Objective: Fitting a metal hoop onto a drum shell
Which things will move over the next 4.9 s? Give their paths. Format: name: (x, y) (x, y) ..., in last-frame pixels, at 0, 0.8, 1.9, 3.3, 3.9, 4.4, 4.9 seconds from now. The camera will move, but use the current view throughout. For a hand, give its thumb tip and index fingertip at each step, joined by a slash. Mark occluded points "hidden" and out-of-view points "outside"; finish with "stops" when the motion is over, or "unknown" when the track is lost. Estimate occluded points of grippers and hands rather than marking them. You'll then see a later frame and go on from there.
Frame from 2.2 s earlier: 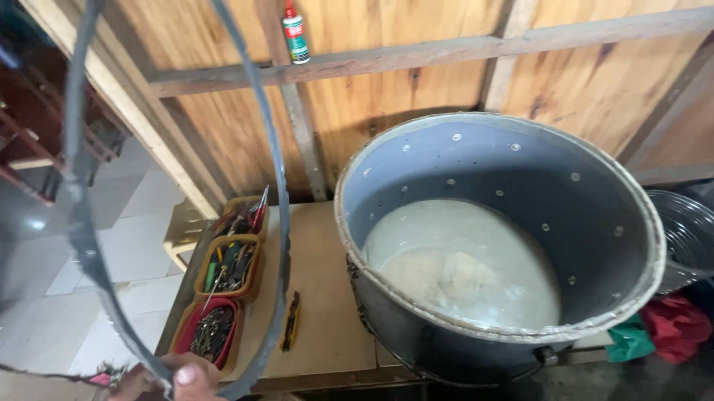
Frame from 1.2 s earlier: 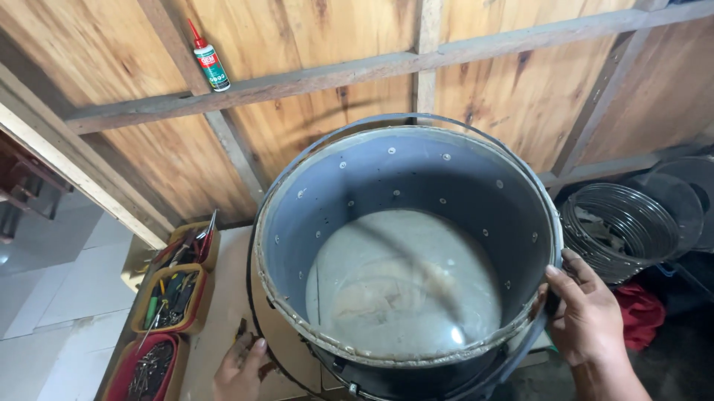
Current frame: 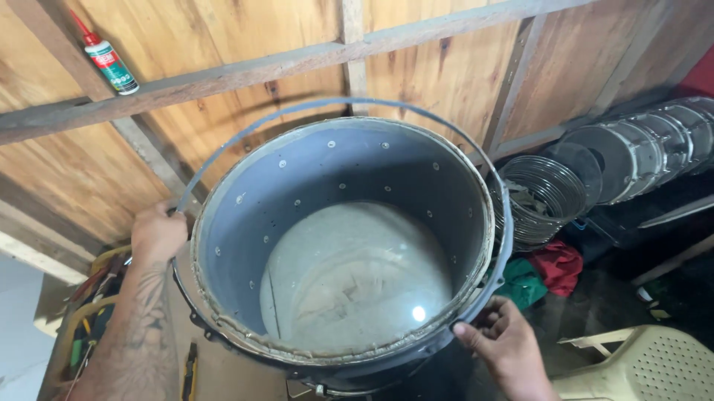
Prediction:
left hand: (178, 215)/(180, 208) (223, 298)/(201, 285) (199, 274)/(197, 250) (200, 277)/(196, 275) (231, 290)/(209, 273) (340, 367)/(333, 344) (355, 369)/(339, 351)
right hand: (458, 326)/(475, 305) (483, 225)/(497, 214) (491, 220)/(498, 201) (484, 229)/(490, 210) (478, 277)/(485, 233) (428, 347)/(424, 322) (423, 350)/(419, 325)

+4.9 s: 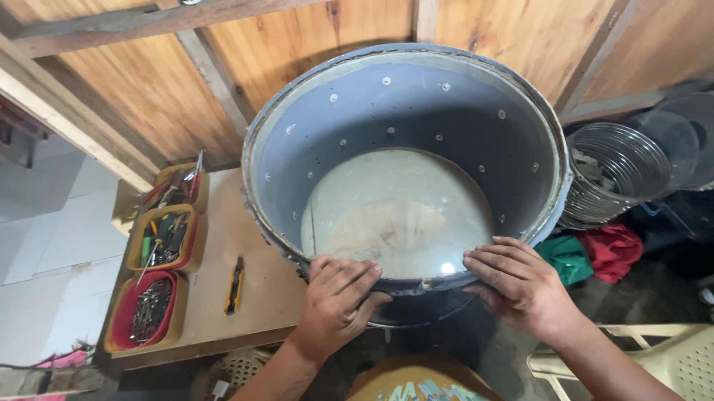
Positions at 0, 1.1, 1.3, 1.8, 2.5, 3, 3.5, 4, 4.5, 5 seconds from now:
grey metal drum hoop: (406, 172) (419, 172) (421, 174) (421, 173) (418, 171) (418, 172) (420, 171) (415, 177) stops
left hand: (393, 293)/(381, 272) (259, 168)/(237, 171) (272, 148)/(249, 148) (261, 145)/(247, 145) (271, 147)/(246, 145) (250, 147)/(250, 149) (251, 148)/(252, 147) (258, 146)/(259, 135) (265, 146)/(259, 138) (266, 148)/(253, 134)
right hand: (464, 290)/(465, 264) (402, 297)/(404, 273) (402, 296)/(406, 276) (404, 295)/(403, 272) (400, 293)/(403, 274) (401, 292)/(406, 273) (401, 294)/(409, 275) (410, 288)/(411, 271) (472, 86)/(472, 76) (457, 53)/(459, 58)

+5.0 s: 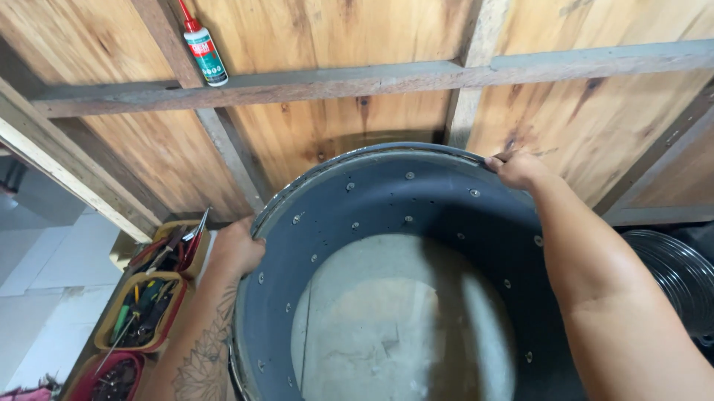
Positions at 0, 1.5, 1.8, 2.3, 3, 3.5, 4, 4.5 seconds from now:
grey metal drum hoop: (424, 295) (433, 294) (431, 294) (434, 294) (435, 296) (432, 295) (437, 294) (445, 289)
left hand: (265, 240)/(255, 220) (260, 245)/(251, 222) (260, 246)/(251, 223) (262, 250)/(251, 226) (262, 248)/(253, 225) (263, 249)/(253, 226) (267, 245)/(257, 226) (267, 249)/(248, 236)
right hand: (488, 156)/(491, 158) (425, 164)/(425, 147) (422, 157)/(434, 151) (416, 155)/(448, 156) (426, 150)/(447, 155) (432, 148)/(447, 153) (443, 172)/(453, 155) (444, 172)/(454, 155)

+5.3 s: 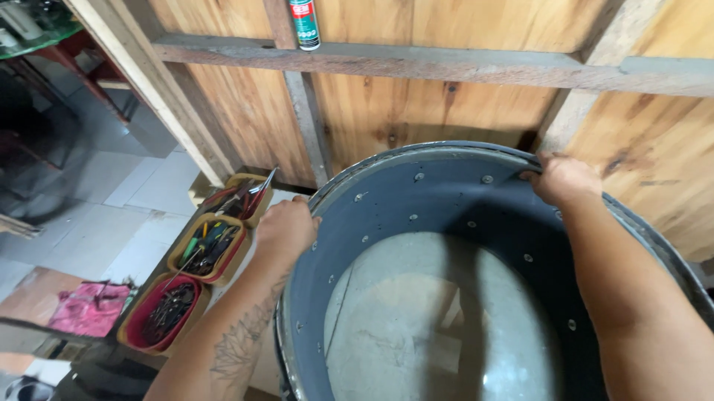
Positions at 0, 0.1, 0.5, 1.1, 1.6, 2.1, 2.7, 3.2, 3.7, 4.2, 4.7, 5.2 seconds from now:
grey metal drum hoop: (496, 301) (494, 299) (493, 297) (496, 299) (496, 300) (496, 300) (494, 299) (493, 294) (492, 305) (465, 310) (441, 291) (418, 288)
large grey drum shell: (482, 303) (482, 303) (482, 303) (482, 303) (482, 303) (482, 303) (482, 303) (482, 303) (482, 306) (469, 308) (452, 298) (429, 304)
left hand: (318, 217)/(299, 216) (310, 220)/(293, 222) (299, 251)/(282, 252) (303, 256)/(284, 257) (319, 230)/(294, 218) (310, 230)/(300, 227) (299, 238)/(300, 224) (304, 232)/(297, 221) (303, 236)/(293, 220) (308, 234)/(294, 218) (305, 230)/(291, 216) (301, 226)/(288, 208)
right hand: (520, 173)/(543, 169) (519, 174)/(542, 170) (518, 173)/(541, 169) (519, 173)/(543, 168) (519, 173)/(541, 169) (519, 174)/(543, 169) (519, 172)/(543, 167) (517, 172)/(540, 166) (524, 176)/(543, 166) (609, 185)/(602, 183) outside/(707, 300) outside

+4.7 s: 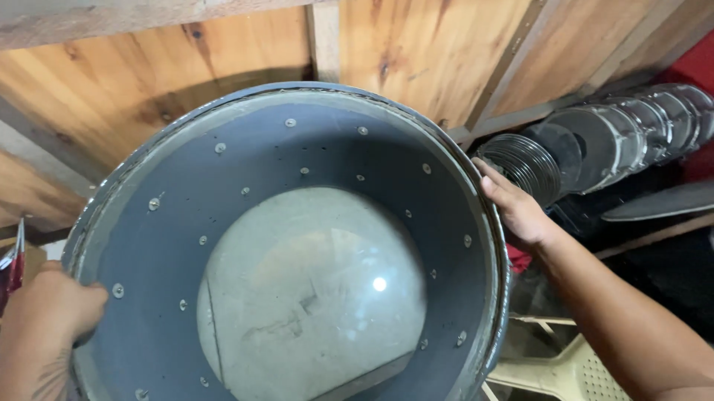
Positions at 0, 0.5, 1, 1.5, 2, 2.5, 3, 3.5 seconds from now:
grey metal drum hoop: (284, 267) (267, 275) (270, 261) (267, 291) (267, 290) (271, 289) (284, 282) (310, 282)
large grey drum shell: (292, 272) (277, 277) (277, 273) (278, 285) (278, 283) (284, 280) (297, 275) (320, 275)
left hand: (94, 289)/(63, 284) (98, 282)/(65, 271) (94, 294)/(63, 275) (98, 288)/(70, 276) (101, 286)/(68, 273) (102, 294)/(76, 283) (98, 283)/(66, 268) (104, 275)/(75, 260)
right hand: (484, 180)/(465, 164) (498, 204)/(486, 198) (494, 334)/(474, 283) outside outside outside outside outside

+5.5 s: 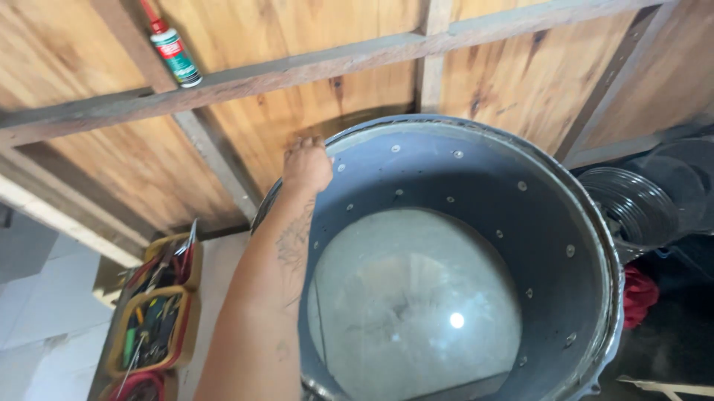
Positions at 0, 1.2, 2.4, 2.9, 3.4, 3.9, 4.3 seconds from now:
grey metal drum hoop: (437, 273) (422, 252) (422, 262) (435, 265) (452, 269) (450, 279) (441, 297)
left hand: (331, 159)/(318, 138) (388, 115)/(373, 120) (417, 101)/(401, 112) (274, 165)/(264, 177) (261, 217)/(259, 241) (258, 230)/(248, 234) outside

